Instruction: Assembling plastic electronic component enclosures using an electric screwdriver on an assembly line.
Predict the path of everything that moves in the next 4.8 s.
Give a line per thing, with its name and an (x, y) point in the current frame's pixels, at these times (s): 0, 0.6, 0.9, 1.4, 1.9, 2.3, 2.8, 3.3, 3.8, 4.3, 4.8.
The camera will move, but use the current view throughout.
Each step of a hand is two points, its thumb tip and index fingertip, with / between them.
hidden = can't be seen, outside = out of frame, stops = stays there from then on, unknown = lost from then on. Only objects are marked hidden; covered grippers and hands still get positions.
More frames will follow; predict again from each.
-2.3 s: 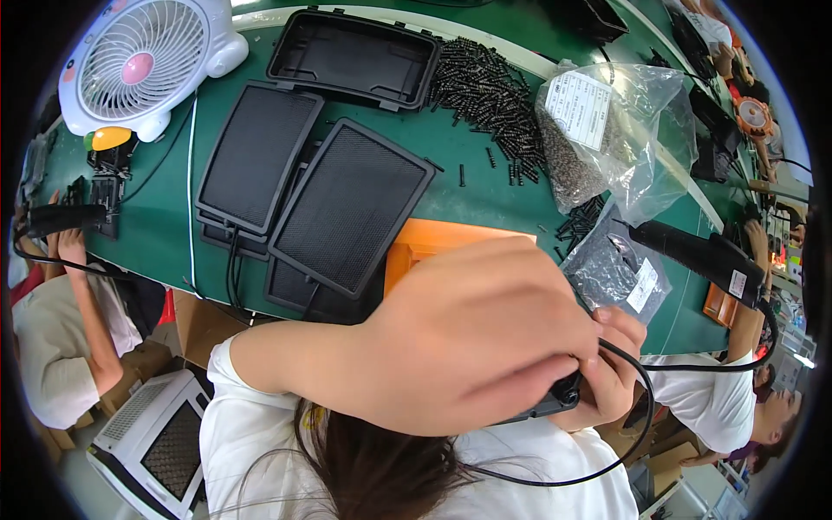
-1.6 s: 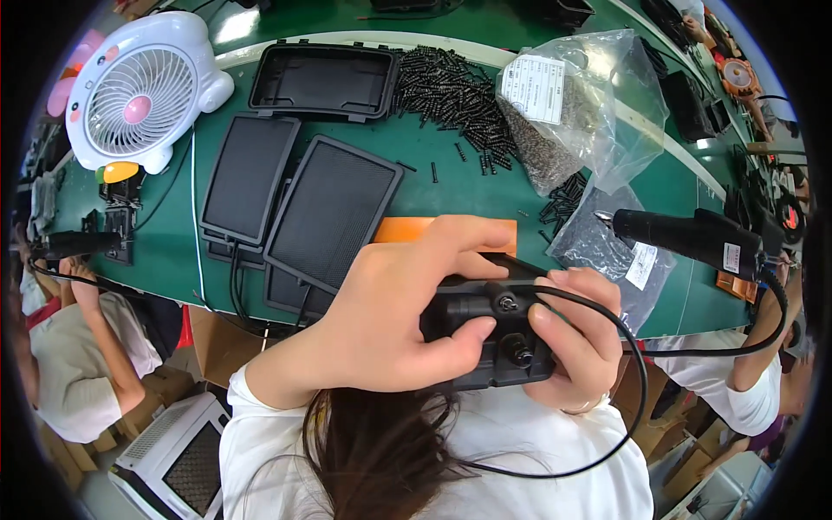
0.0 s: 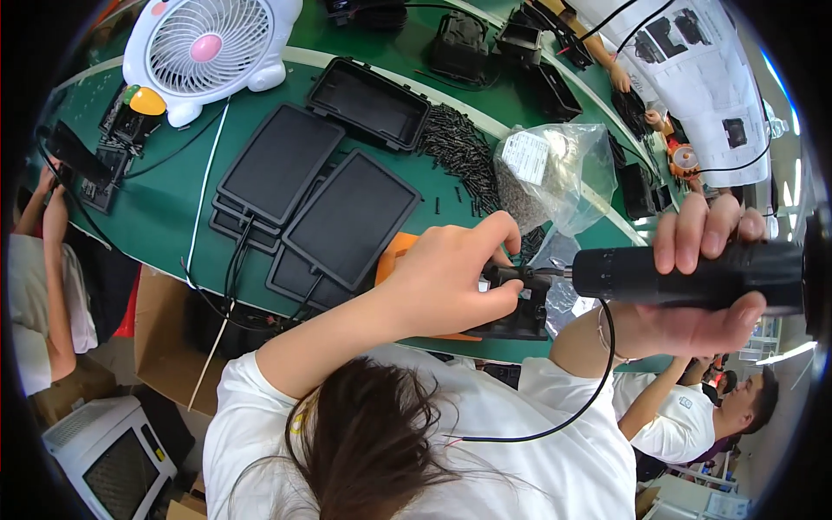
black electric screwdriver: (682, 276) (678, 258) (684, 279) (670, 332) (613, 276) (613, 276) (613, 276) (613, 276) (621, 226) (632, 311) (626, 307)
black enclosure with hinged panel and cable: (510, 302) (516, 299) (515, 300) (484, 297) (461, 359) (461, 336) (468, 325) (440, 274) (413, 291) stops
left hand: (508, 289)/(505, 250) (514, 286)/(511, 246) (513, 284)/(513, 248) (421, 315)/(424, 266) (435, 342)/(446, 315) (358, 342)/(389, 325) (424, 311)/(438, 290) (393, 269)/(415, 249) (448, 310)/(458, 298) (460, 310)/(463, 292) (459, 309)/(465, 288)
right hand: (751, 342)/(750, 218) (737, 298)/(725, 219) (739, 280)/(726, 226) (686, 317)/(690, 303) (590, 289)/(595, 294) (555, 232)/(535, 239) (507, 237)/(494, 204) (588, 305)/(569, 290) (610, 235)/(635, 233) (656, 329)/(656, 258) (648, 339)/(663, 263)

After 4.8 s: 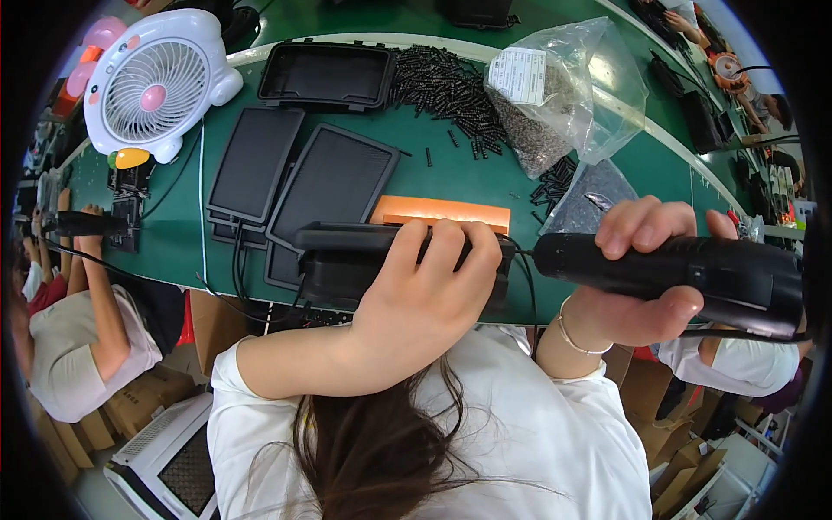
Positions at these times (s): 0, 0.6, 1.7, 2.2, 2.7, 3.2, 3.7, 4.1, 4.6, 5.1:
black electric screwdriver: (666, 273) (667, 301) (663, 270) (666, 266) (675, 185) stops
black enclosure with hinged panel and cable: (397, 266) (402, 266) (417, 254) (413, 251) (475, 340) (476, 319) (335, 38) outside outside outside
black flat panel with cable: (333, 185) (333, 185) (333, 185) (333, 185) (333, 185) (333, 185) (333, 185) (333, 185) (310, 199) (503, 221)
left hand: (456, 277)/(458, 251) (458, 277)/(460, 244) (463, 278)/(468, 244) (469, 262)/(468, 245) (455, 380)/(474, 369) (373, 354)/(376, 356) (217, 38)/(201, 13) (274, 233)/(257, 238) (313, 307)/(302, 304) (282, 85)/(266, 76)
right hand: (696, 334)/(723, 198) (669, 393)/(743, 235) (670, 297)/(696, 196) (690, 240)/(691, 211) (690, 257)/(713, 275) (623, 133)/(583, 108) (289, 16)/outside outside (354, 254)/(287, 205) (556, 244)/(576, 213)

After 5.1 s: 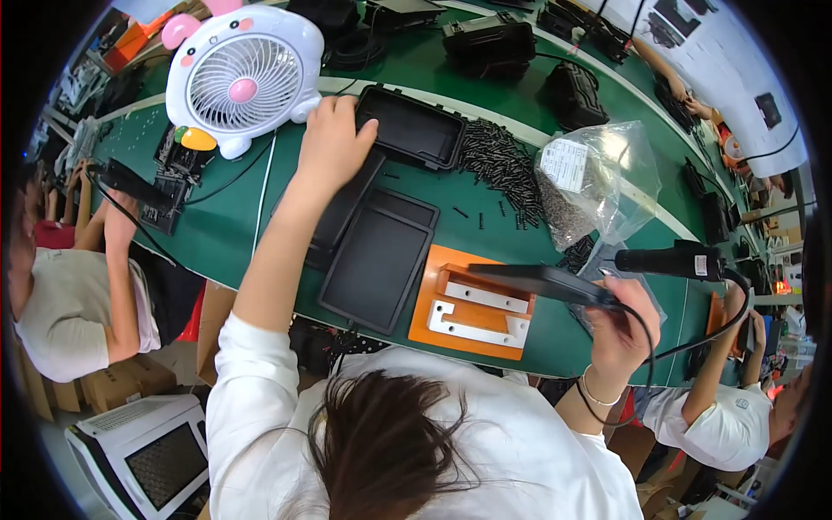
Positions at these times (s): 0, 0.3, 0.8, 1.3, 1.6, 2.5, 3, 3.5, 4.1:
black plastic enclosure shell: (410, 126) (411, 124) (407, 215) (451, 294) (525, 323) (508, 336) (502, 337) (499, 331) (506, 342)
black flat panel with cable: (539, 282) (546, 289) (501, 282) (515, 281) (499, 265) (507, 293) (497, 288) (498, 285) hidden
left hand: (370, 124)/(357, 111) (360, 102)/(349, 101) (373, 173)/(367, 154) (418, 306)/(419, 303) (504, 370)/(506, 341) (476, 281)/(494, 271) (440, 164)/(447, 161) (513, 203)/(529, 182) (525, 307)/(546, 295)
right hand: (582, 302)/(601, 279) (580, 318)/(598, 297) (545, 301)/(552, 284) (495, 362)/(531, 286) (544, 332)/(552, 295) (553, 343)/(551, 300) (531, 353)/(546, 306) stops

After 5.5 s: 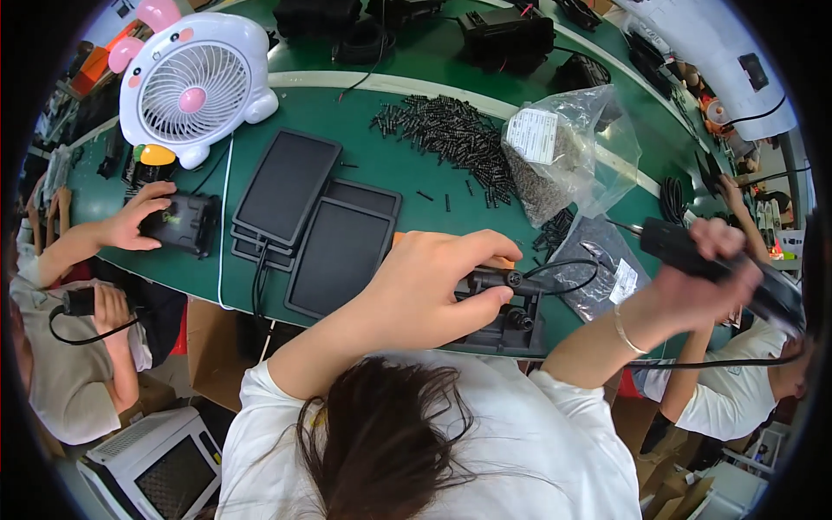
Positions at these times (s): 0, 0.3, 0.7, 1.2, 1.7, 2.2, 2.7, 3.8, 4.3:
black electric screwdriver: (715, 269) (670, 268) (643, 274) (656, 253) (684, 284) (684, 244) (651, 228) stops
black plastic enclosure shell: (501, 318) (507, 323) (520, 322) (527, 314) (527, 308) (491, 284) (503, 412) (401, 52) (372, 21)
black flat panel with cable: (487, 276) (486, 274) (486, 275) (486, 266) (485, 258) (485, 252) (564, 304) (373, 18) outside
black flat panel with cable: (339, 256) (339, 256) (339, 256) (339, 256) (339, 256) (339, 256) (339, 256) (339, 256) (368, 260)
left hand: (486, 294)/(502, 257) (491, 298)/(503, 260) (501, 296)/(510, 257) (513, 291)/(511, 244) (506, 275)/(507, 241) (451, 313)/(459, 280) (445, 377)/(469, 363) (308, 141)/(286, 99) (362, 357)/(350, 352)
right hand: (738, 259)/(740, 235) (776, 375)/(763, 217) (742, 406)/(752, 236) (752, 360)/(737, 210) (791, 350)/(754, 220) (708, 253)/(721, 252) (559, 221)/(546, 215) (456, 22)/(458, 18) outside

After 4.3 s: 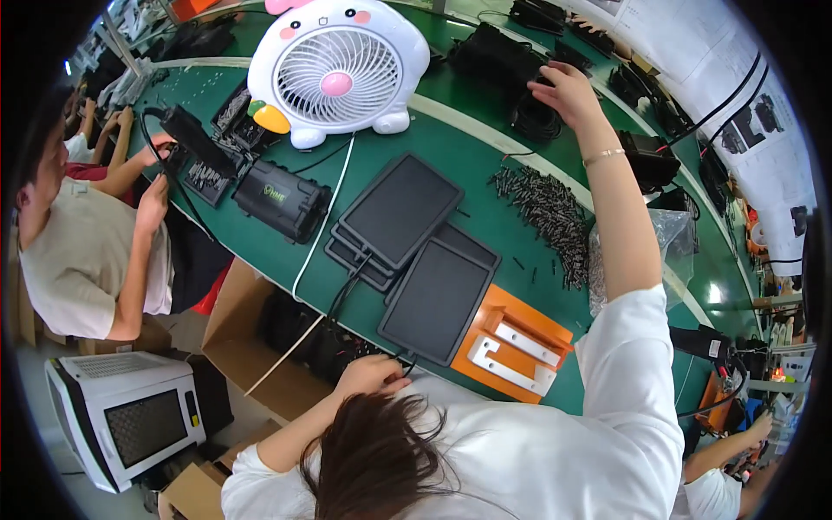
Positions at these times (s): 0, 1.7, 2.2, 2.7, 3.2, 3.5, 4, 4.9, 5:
black plastic enclosure shell: hidden (490, 411) (570, 369) (565, 391) (544, 385) (543, 386) (544, 382) (557, 384) (555, 384)
black flat panel with cable: (437, 300) (552, 336) (592, 345) (566, 340) (564, 345) (548, 343) (552, 342) (570, 348) (568, 347)
left hand: (407, 386)/(395, 379) (486, 403)/(482, 379) (570, 349)/(559, 339) (541, 319)/(551, 316) (532, 331)/(538, 335) (551, 266)/(546, 256) (566, 271)/(576, 265) (554, 369)/(591, 323) (554, 368)/(589, 325)
right hand: (542, 65)/(544, 64) (681, 397)/(637, 419) (572, 374)/(610, 357) (582, 399)/(620, 384) (569, 398)/(582, 372) (565, 414)/(584, 374) (559, 412)/(583, 371) (552, 405)/(580, 373) (552, 414)/(576, 379)

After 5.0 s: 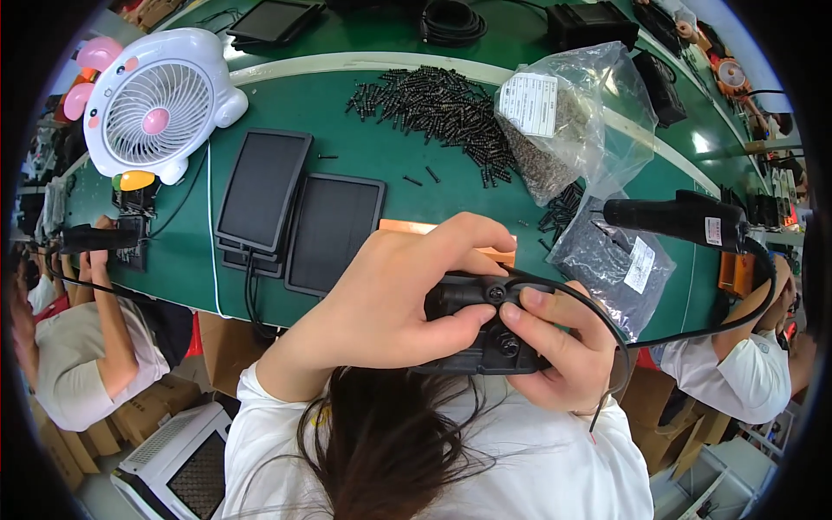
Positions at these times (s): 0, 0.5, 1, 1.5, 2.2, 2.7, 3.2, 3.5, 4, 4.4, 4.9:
black electric screwdriver: (675, 220) (689, 197) (701, 310) outside hidden (752, 368) (667, 237) stops
black plastic enclosure shell: (478, 331) (480, 327) (488, 322) (489, 318) (497, 322) (473, 302) (485, 388) (400, 372) (468, 385) (304, 232) outside
black flat panel with cable: (484, 277) (483, 281) (484, 278) (481, 276) (481, 267) (481, 259) (530, 333) (540, 264) (459, 306) (262, 170) outside
left hand: (467, 313)/(500, 239) (473, 303)/(503, 231) (477, 297)/(493, 228) (492, 295)/(500, 234) (515, 283)/(506, 240) (373, 261)/(371, 248) (477, 345)/(480, 327) (353, 327)/(382, 313) (434, 370)/(420, 370) (274, 223)/(262, 203) (203, 225)/(198, 215)
right hand: (503, 361)/(507, 319) (693, 169)/(713, 176) unknown

